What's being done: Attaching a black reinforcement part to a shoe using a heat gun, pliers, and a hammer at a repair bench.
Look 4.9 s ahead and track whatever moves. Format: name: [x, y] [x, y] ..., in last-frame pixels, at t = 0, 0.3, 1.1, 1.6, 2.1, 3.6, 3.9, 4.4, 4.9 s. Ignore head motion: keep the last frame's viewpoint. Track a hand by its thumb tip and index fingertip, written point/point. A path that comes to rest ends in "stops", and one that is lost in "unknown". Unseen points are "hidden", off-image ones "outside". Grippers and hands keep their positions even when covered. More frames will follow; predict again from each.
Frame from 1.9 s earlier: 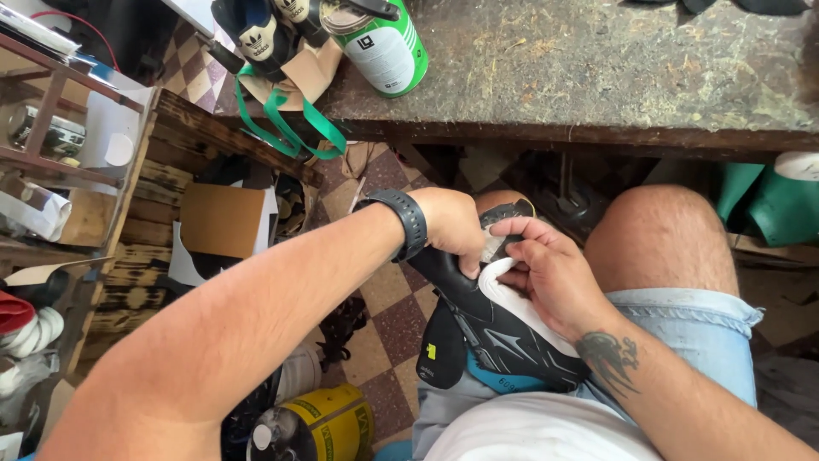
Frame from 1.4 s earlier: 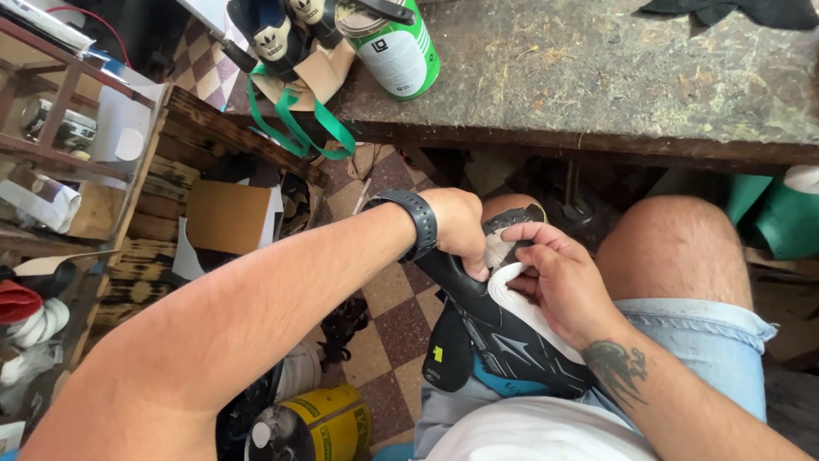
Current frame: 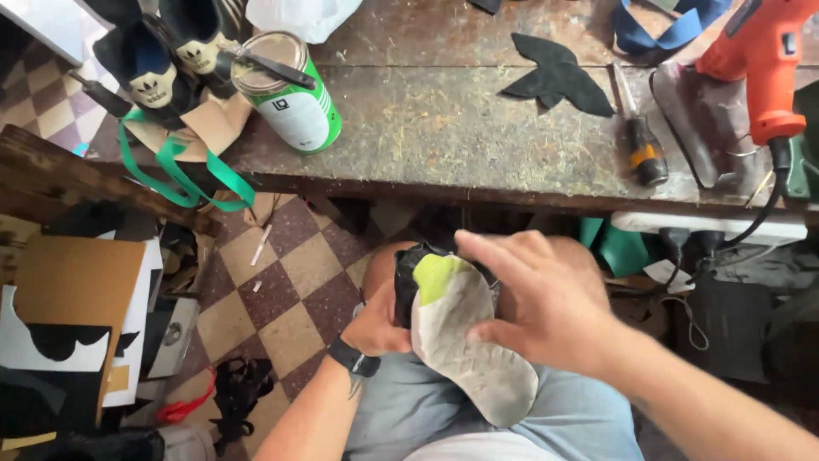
black sneaker with loose white sole: [461, 330] [450, 307] [452, 310] [464, 316] [456, 297] [449, 304] [448, 301] [468, 322] [469, 321]
left hand: [429, 345]/[453, 282] [423, 295]/[430, 249] [489, 323]/[467, 306] [468, 332]/[462, 314] [470, 336]/[461, 323] [470, 346]/[464, 330] [471, 346]/[466, 329] [473, 341]/[473, 330] [475, 340]/[473, 329]
right hand: [472, 337]/[466, 236] [472, 332]/[458, 318] [491, 409]/[463, 397] [487, 301]/[483, 286] [469, 314]/[476, 310] [471, 340]/[462, 307] [460, 339]/[448, 307] [474, 294]/[452, 253] [464, 303]/[451, 287]

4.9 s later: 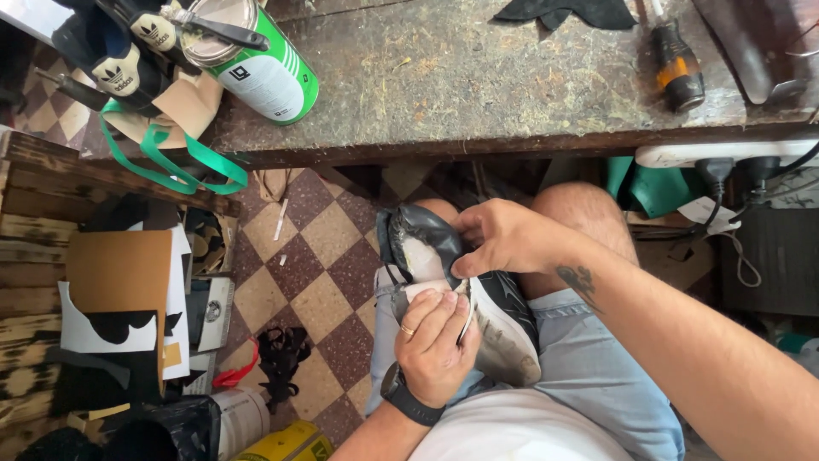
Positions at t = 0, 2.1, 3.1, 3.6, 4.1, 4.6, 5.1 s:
black sneaker with loose white sole: [463, 292] hidden [492, 259] [467, 251] [475, 258] stops
red-handled pliers: hidden hidden outside [533, 228] [531, 239] [549, 252] [545, 248]

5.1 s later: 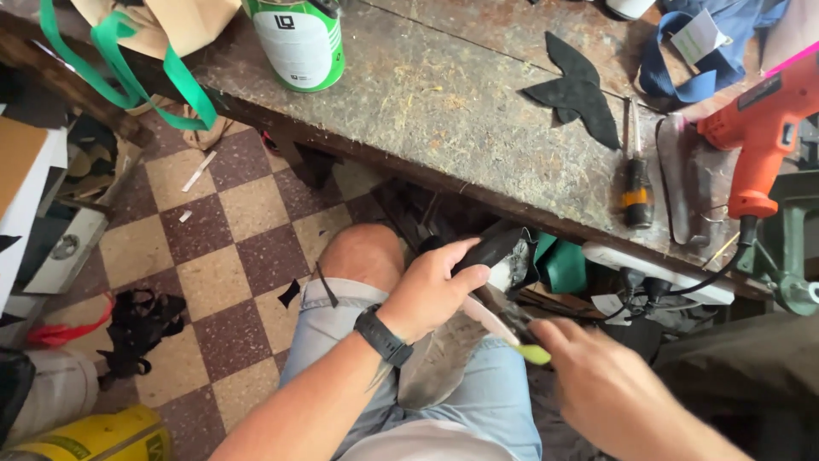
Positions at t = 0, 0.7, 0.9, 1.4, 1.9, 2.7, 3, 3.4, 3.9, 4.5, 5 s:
black sneaker with loose white sole: [463, 320] [470, 326] [468, 327] [466, 329] [474, 330] [479, 336] [473, 337] [477, 336] [484, 345] [490, 352] [486, 352]
red-handled pliers: [522, 325] [572, 295] [569, 295] [561, 305] [559, 314] [591, 309] [587, 317] [584, 330] [646, 347] [601, 331] [580, 343]
left hand: [482, 268]/[485, 241] [481, 286]/[497, 251] [480, 287]/[494, 252] [484, 288]/[492, 252] [506, 267]/[502, 246] [507, 284]/[513, 267] [502, 285]/[510, 259] [504, 286]/[509, 260] [508, 301]/[511, 269] [507, 314]/[523, 290] [505, 297]/[517, 280]
right hand: [578, 382]/[537, 327] [641, 325]/[581, 288] [635, 326]/[579, 289] [632, 348]/[599, 348] [620, 354]/[580, 345] [657, 340]/[600, 324] [634, 345]/[624, 361] [634, 372]/[619, 390] [715, 381]/[638, 369] [657, 372]/[625, 360] [624, 385]/[613, 391]

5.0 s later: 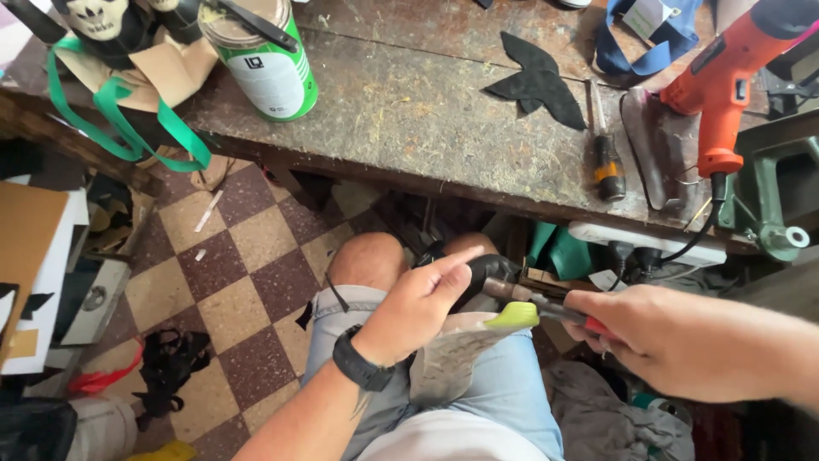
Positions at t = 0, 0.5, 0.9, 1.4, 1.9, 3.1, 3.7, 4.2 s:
black sneaker with loose white sole: [467, 330] [454, 330] [454, 334] [454, 336] [453, 343] [447, 337] [456, 340] [434, 336]
red-handled pliers: [553, 309] [557, 314] [564, 313] [559, 318] [534, 333] [552, 340] [541, 343] [546, 289]
left hand: [475, 275]/[490, 260] [466, 267]/[477, 264] [469, 274]/[479, 265] [469, 276]/[479, 264] [477, 277]/[488, 289] [453, 269]/[463, 263] [462, 270]/[474, 272] [438, 274]/[440, 269]
right hand: [602, 343]/[594, 351] [617, 368]/[548, 351] [617, 350]/[545, 332] [595, 360]/[584, 364] [583, 379]/[566, 369] [568, 387]/[533, 365] [583, 383]/[562, 390] [569, 351]/[532, 337]

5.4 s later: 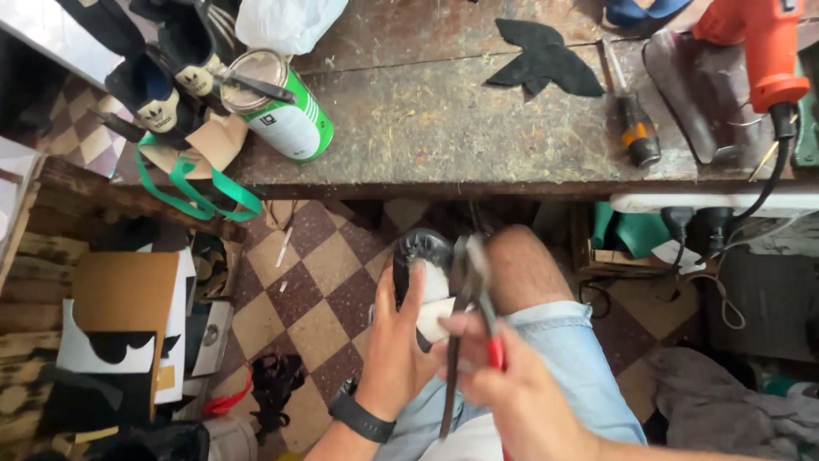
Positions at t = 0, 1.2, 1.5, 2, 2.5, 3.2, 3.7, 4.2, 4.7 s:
black sneaker with loose white sole: [429, 301] [431, 297] [434, 297] [436, 301] [435, 295] [438, 300] [448, 309] [443, 307] [454, 316]
red-handled pliers: [473, 323] [464, 345] [465, 346] [469, 344] [480, 322] [480, 314] [519, 206] [499, 131] [499, 131]
left hand: [456, 341]/[420, 262] [448, 336]/[416, 264] [440, 337]/[423, 265] [442, 347]/[449, 267] [462, 341]/[448, 284] [461, 335]/[423, 269] [456, 345]/[441, 243] [458, 347]/[388, 261] [470, 358]/[406, 278]
right hand: [471, 384]/[444, 321] [447, 366]/[455, 356] [456, 387]/[454, 368] [466, 393]/[455, 366] [488, 361]/[453, 325] [476, 339]/[468, 327] [536, 251]/[528, 252] [468, 228]/[457, 180] [443, 261]/[433, 255]

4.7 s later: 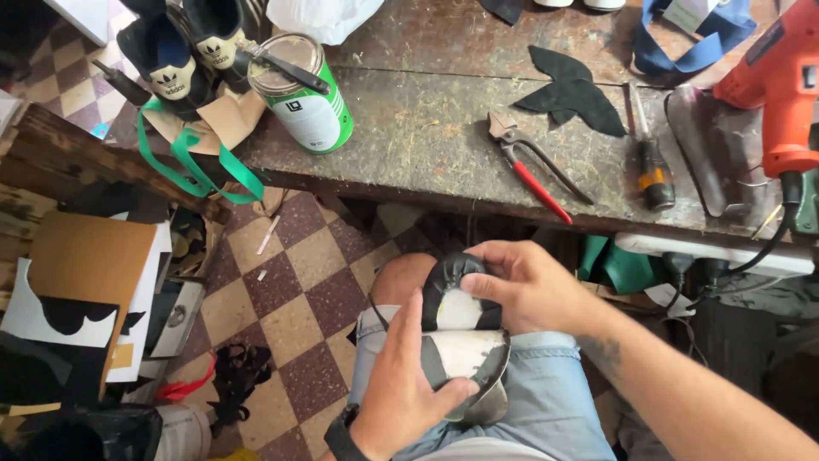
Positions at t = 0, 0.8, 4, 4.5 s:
black sneaker with loose white sole: [463, 339] [410, 346] [409, 364] [425, 373]
left hand: [473, 383]/[417, 294] [365, 264]/[426, 256] [454, 310]/[454, 243] [451, 348]/[452, 304]
right hand: [462, 283]/[450, 275] [430, 423]/[422, 313] unknown

